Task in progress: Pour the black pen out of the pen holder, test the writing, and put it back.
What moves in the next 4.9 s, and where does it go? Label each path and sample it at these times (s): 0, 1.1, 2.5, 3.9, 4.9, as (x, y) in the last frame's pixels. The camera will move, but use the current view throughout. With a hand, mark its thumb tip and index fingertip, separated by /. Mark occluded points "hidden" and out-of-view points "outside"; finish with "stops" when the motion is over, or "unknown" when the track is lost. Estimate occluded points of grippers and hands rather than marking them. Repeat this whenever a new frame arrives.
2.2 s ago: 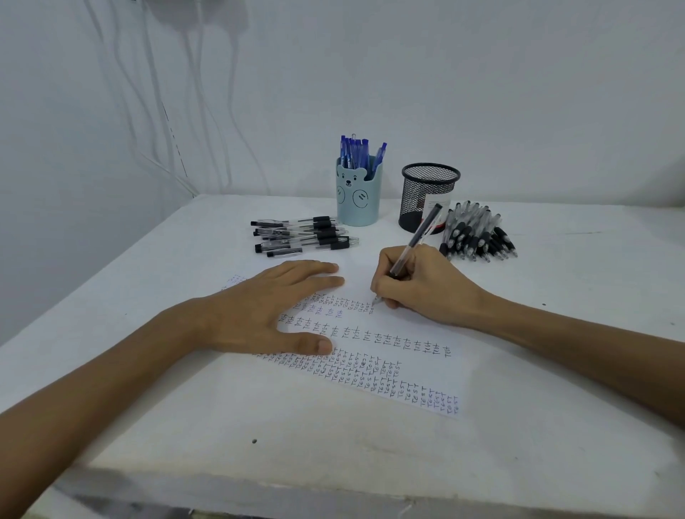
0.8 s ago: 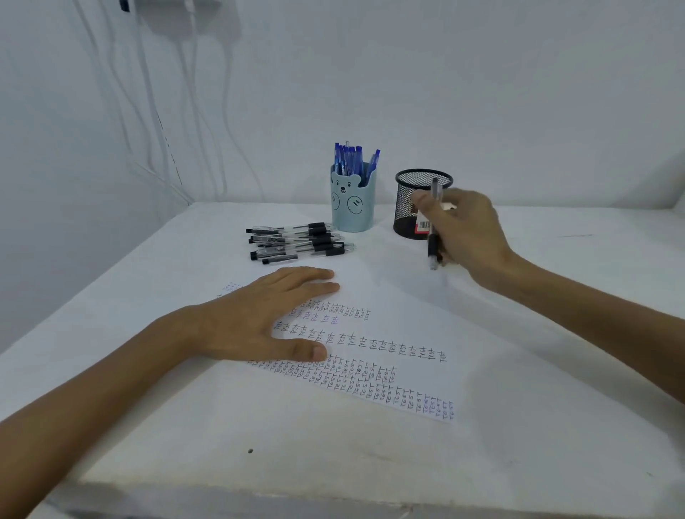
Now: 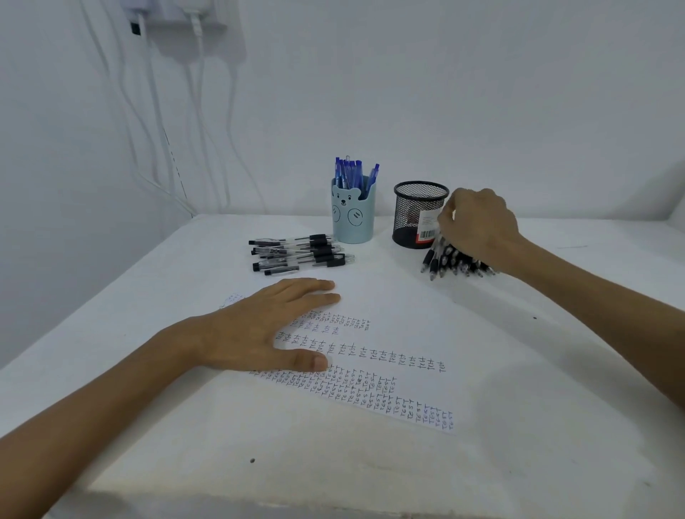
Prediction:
black pen with clear barrel: hidden (304, 252) (397, 272) (399, 273) (402, 268)
left hand: (324, 360)/(339, 293) (308, 311)/(315, 305) (326, 359)/(342, 299) stops
right hand: (451, 207)/(460, 210) (335, 269)/(330, 263) (367, 292)/(371, 300) (375, 309)/(381, 312) (378, 303)/(383, 308)

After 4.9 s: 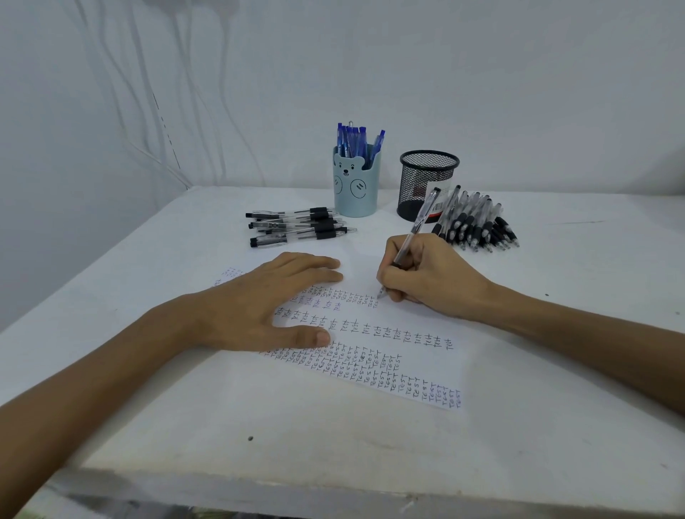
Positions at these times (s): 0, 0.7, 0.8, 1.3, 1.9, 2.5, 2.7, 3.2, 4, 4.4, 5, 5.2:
black pen with clear barrel: (410, 240) (419, 233) (414, 239) (441, 203) (446, 220) (456, 212) stops
black pen with clear barrel: hidden hidden hidden hidden hidden (298, 228) (298, 229) (340, 230) (415, 217) (411, 248) stops
left hand: (327, 335)/(343, 274) (325, 326)/(341, 277) (324, 323)/(341, 277) (321, 323)/(340, 275) (323, 323)/(340, 277) (304, 295)/(315, 271) (303, 294)/(314, 272) (303, 294)/(313, 273) (339, 338)/(354, 278) stops
right hand: (382, 278)/(388, 283) (387, 227)/(383, 256) (383, 230)/(384, 238) (429, 175)/(425, 205) (462, 185)/(477, 182) (326, 221)/(318, 211) (319, 226)/(314, 214) (352, 219)/(360, 222) (393, 202)/(380, 241) (386, 279)/(379, 285) (382, 286)/(388, 293) (383, 285)/(388, 293)

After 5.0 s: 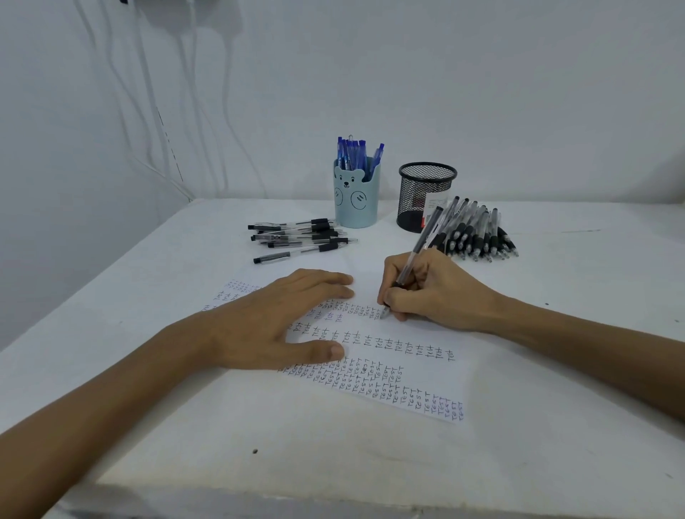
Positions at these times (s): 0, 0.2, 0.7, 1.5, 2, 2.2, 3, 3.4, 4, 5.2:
black pen with clear barrel: (413, 258) (412, 257) (411, 257) (419, 246) (424, 230) (435, 227) (449, 227) (451, 228) (451, 228) hidden
black pen with clear barrel: (303, 251) (303, 251) (303, 251) (303, 251) (303, 251) (303, 251) (303, 251) (303, 251) (306, 248) (429, 233)
left hand: (342, 349)/(356, 288) (340, 347)/(355, 290) (342, 350)/(352, 283) (335, 339)/(352, 290) (307, 303)/(321, 284) (306, 304)/(321, 285) (308, 316)/(321, 284) (308, 316)/(321, 285) (299, 290)/(307, 290) (339, 342)/(351, 288)
right hand: (384, 296)/(389, 304) (384, 296)/(389, 303) (385, 292)/(390, 298) (391, 269)/(398, 286) (426, 196)/(407, 227) (430, 196)/(416, 230) (462, 195)/(481, 204) (446, 191)/(462, 200) (315, 249)/(312, 240) (417, 193)/(387, 244)

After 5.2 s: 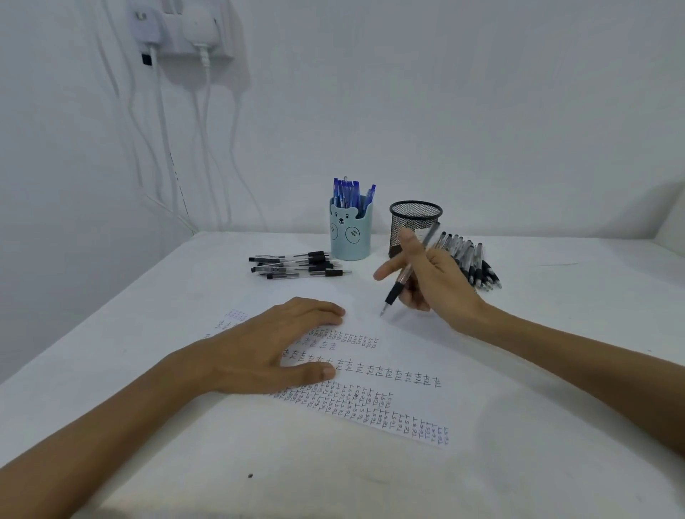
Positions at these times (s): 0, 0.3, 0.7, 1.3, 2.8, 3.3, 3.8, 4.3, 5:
black pen with clear barrel: (409, 270) (404, 278) (409, 289) (406, 294) (406, 288) (409, 283) (404, 284) (407, 281) (456, 257)
left hand: (332, 370)/(345, 318) (332, 371)/(344, 319) (331, 371)/(345, 319) (330, 369)/(344, 318) (330, 369)/(344, 318) (321, 347)/(332, 312) (276, 320)/(306, 308) (288, 325)/(309, 307) (290, 327)/(310, 307)
right hand: (404, 231)/(377, 277) (379, 291)/(377, 304) (382, 323)/(390, 327) (377, 328)/(385, 330) (381, 323)/(390, 325) (384, 281)/(381, 286) (394, 274)/(388, 278) (386, 275)/(399, 256) (455, 229)/(473, 246)

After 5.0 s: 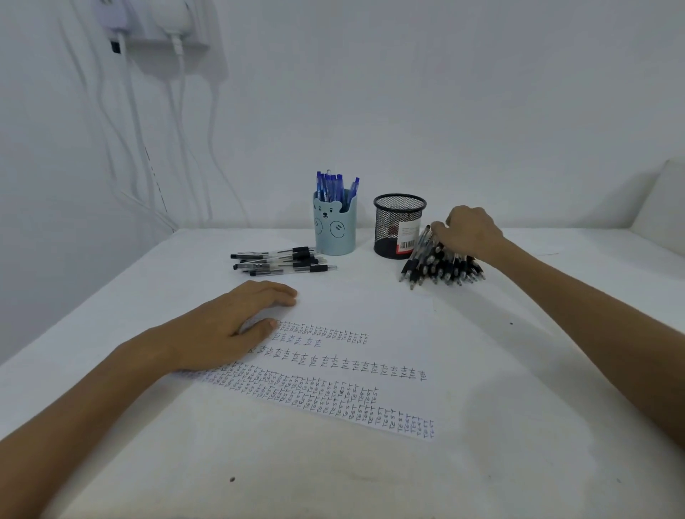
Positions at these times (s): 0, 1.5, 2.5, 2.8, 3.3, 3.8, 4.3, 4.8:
black pen with clear barrel: hidden (285, 256) (345, 249) (367, 245) (385, 273) (386, 286) stops
left hand: (274, 324)/(295, 303) (283, 327)/(298, 304) (307, 358)/(313, 301) (316, 373)/(321, 305) stops
right hand: (439, 221)/(457, 238) (313, 264)/(315, 265) (312, 241)/(363, 264) (341, 232)/(354, 269) (357, 289)/(365, 305) (364, 320)/(368, 326) stops

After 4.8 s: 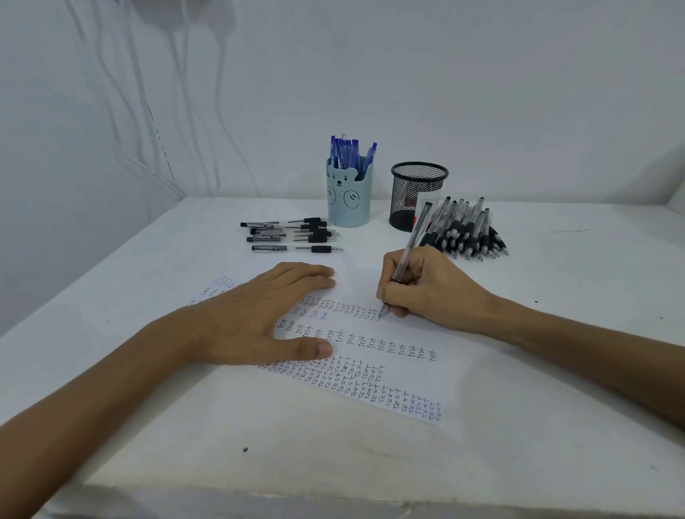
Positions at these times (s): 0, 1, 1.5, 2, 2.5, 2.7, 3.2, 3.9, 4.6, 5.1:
white paper sheet with writing: (329, 334) (329, 334) (329, 334) (329, 334) (329, 334) (329, 334) (329, 334) (327, 328) (310, 330) (311, 331)
black pen with clear barrel: (406, 258) (419, 245) (407, 252) (448, 213) (441, 225) (442, 223) (443, 218) (443, 218) hidden hidden
black pen with clear barrel: (296, 248) (296, 248) (296, 248) (296, 248) (296, 248) (296, 248) (295, 246) (342, 245) (402, 244) (413, 257)
left hand: (329, 346)/(336, 277) (326, 339)/(335, 275) (298, 304)/(306, 264) (300, 308)/(307, 267) (297, 310)/(307, 265) (298, 307)/(305, 264) (297, 296)/(301, 273) (312, 327)/(319, 289) (329, 346)/(342, 284) (331, 352)/(345, 287)
right hand: (381, 294)/(388, 299) (391, 242)/(390, 267) (406, 229)/(393, 248) (441, 194)/(445, 214) (443, 196)/(461, 196) (414, 211)/(428, 215) (312, 244)/(313, 238) (336, 193)/(364, 240) (363, 265)/(368, 276) (378, 295)/(385, 298)

